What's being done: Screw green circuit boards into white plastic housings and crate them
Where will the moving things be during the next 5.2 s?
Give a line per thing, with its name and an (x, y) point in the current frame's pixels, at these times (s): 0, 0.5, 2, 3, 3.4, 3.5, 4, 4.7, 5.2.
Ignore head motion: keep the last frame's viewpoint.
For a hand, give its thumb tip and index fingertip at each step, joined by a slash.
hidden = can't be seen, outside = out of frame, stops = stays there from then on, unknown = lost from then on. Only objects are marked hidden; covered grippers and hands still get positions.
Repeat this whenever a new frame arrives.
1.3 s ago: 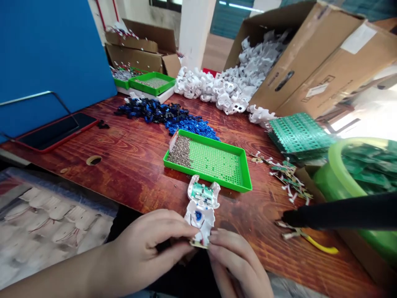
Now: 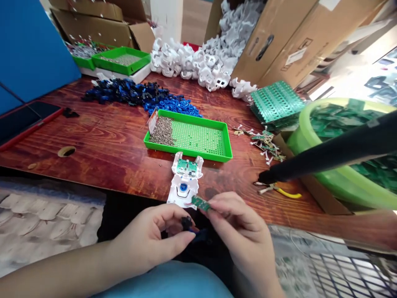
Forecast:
small green circuit board with wire: (201, 204) (197, 223) (197, 232) (194, 231) (191, 231) (192, 231) (192, 228) (193, 232) (195, 233)
black and blue plastic button piece: (191, 229) (189, 227) (188, 233) (185, 228) (190, 241) (191, 241) (190, 238) (190, 241) (191, 242)
left hand: (192, 234)/(194, 227) (194, 234)/(197, 230) (193, 241)/(197, 240) (191, 237)/(195, 237) (194, 235)/(197, 235) (193, 235)/(198, 232) (192, 233)/(194, 229) (192, 235)/(193, 230) (197, 231)/(195, 226)
right hand: (213, 214)/(213, 206) (210, 236)/(206, 227) (209, 245)/(207, 232) (205, 244)/(200, 233) (207, 243)/(198, 233) (208, 244)/(197, 233) (208, 240)/(198, 228) (211, 245)/(199, 233) (215, 250)/(202, 235)

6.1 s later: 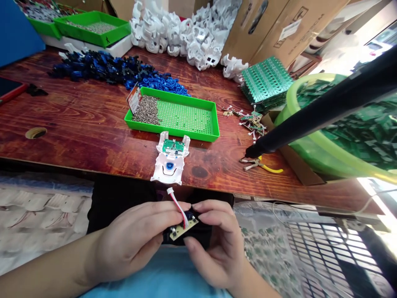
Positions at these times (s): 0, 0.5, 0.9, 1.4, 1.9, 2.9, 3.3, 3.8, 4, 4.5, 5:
white plastic housing with main board: (171, 157) (171, 157) (171, 157) (171, 157) (171, 157) (171, 157) (171, 157) (171, 157) (171, 157) (172, 158) (163, 168)
small green circuit board with wire: (184, 228) (184, 231) (180, 234) (181, 236) (182, 235) (178, 214) (167, 215) (146, 216) (185, 156) (172, 159) (164, 177)
black and blue plastic button piece: (181, 225) (180, 230) (178, 231) (177, 235) (176, 234) (178, 224) (169, 224) (143, 231) (181, 159) (172, 166) (165, 185)
left hand: (161, 227)/(188, 216) (162, 232)/(190, 224) (161, 232)/(182, 226) (159, 232)/(183, 228) (157, 233)/(182, 228) (174, 216)/(176, 220) (163, 217)/(164, 225) (110, 249)/(147, 208) (134, 166)/(146, 178) (163, 167)/(169, 158) (160, 186)/(158, 173)
right hand: (192, 237)/(202, 221) (191, 242)/(183, 239) (189, 240)/(179, 241) (188, 241)/(180, 239) (198, 244)/(201, 225) (184, 236)/(191, 213) (172, 235)/(174, 208) (152, 242)/(151, 206) (182, 173)/(184, 154) (175, 173)/(178, 158) (167, 191)/(166, 173)

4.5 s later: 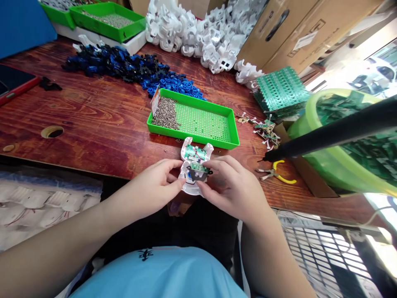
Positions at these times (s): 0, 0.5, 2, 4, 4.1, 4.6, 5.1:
white plastic housing with main board: (195, 166) (186, 176) (204, 194) (201, 178) (205, 176) (195, 167) (198, 170)
small green circuit board with wire: (198, 168) (189, 186) (195, 212) (200, 181) (204, 179) (195, 168) (199, 171)
black and blue plastic button piece: (198, 175) (190, 194) (196, 216) (204, 188) (208, 188) (201, 174) (204, 178)
black electric screwdriver: (336, 133) (336, 133) (336, 133) (336, 133) (383, 110) (321, 65) (307, 59)
left hand: (191, 177)/(192, 166) (187, 197)/(181, 180) (186, 214)/(191, 198) (209, 183)/(211, 177) (215, 177)/(215, 176) (206, 164)/(205, 168) (210, 167)/(207, 169)
right hand: (201, 183)/(203, 167) (194, 201)/(191, 182) (196, 224)/(197, 205) unknown

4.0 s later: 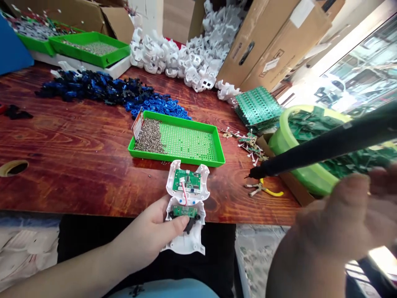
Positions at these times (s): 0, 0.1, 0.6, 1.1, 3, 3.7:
white plastic housing with main board: (187, 206) (191, 204) (180, 191) (185, 193) (185, 199) (187, 196)
small green circuit board with wire: (185, 212) (189, 210) (180, 196) (185, 198) (185, 203) (187, 200)
black and blue plastic button piece: (189, 221) (193, 220) (186, 202) (190, 205) stops
black electric screwdriver: (332, 144) (335, 138) (273, 101) (264, 95) hidden hidden
left hand: (193, 216)/(197, 205) (199, 209)/(201, 204) (190, 192)/(192, 193) (195, 194)/(194, 193) (195, 197)/(196, 196) (198, 199)/(197, 198)

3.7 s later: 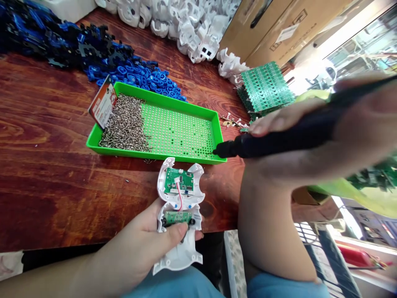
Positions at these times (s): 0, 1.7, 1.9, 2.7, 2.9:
white plastic housing with main board: (179, 210) (174, 209) (174, 209) (173, 206) (174, 205)
black and blue plastic button piece: (186, 223) (179, 226) stops
left hand: (193, 218)/(192, 210) (192, 234)/(193, 200) (192, 234)/(193, 197) (190, 229)/(191, 206) (191, 225)/(190, 203)

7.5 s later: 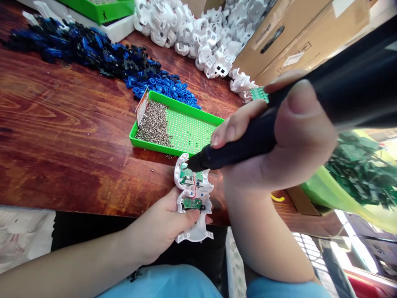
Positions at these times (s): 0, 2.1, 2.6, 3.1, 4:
black electric screwdriver: hidden (308, 220) (309, 229) (302, 223) (324, 113)
left hand: (207, 208)/(205, 190) (210, 217)/(211, 188) (202, 220)/(208, 184) (215, 212)/(210, 173) (204, 213)/(205, 192)

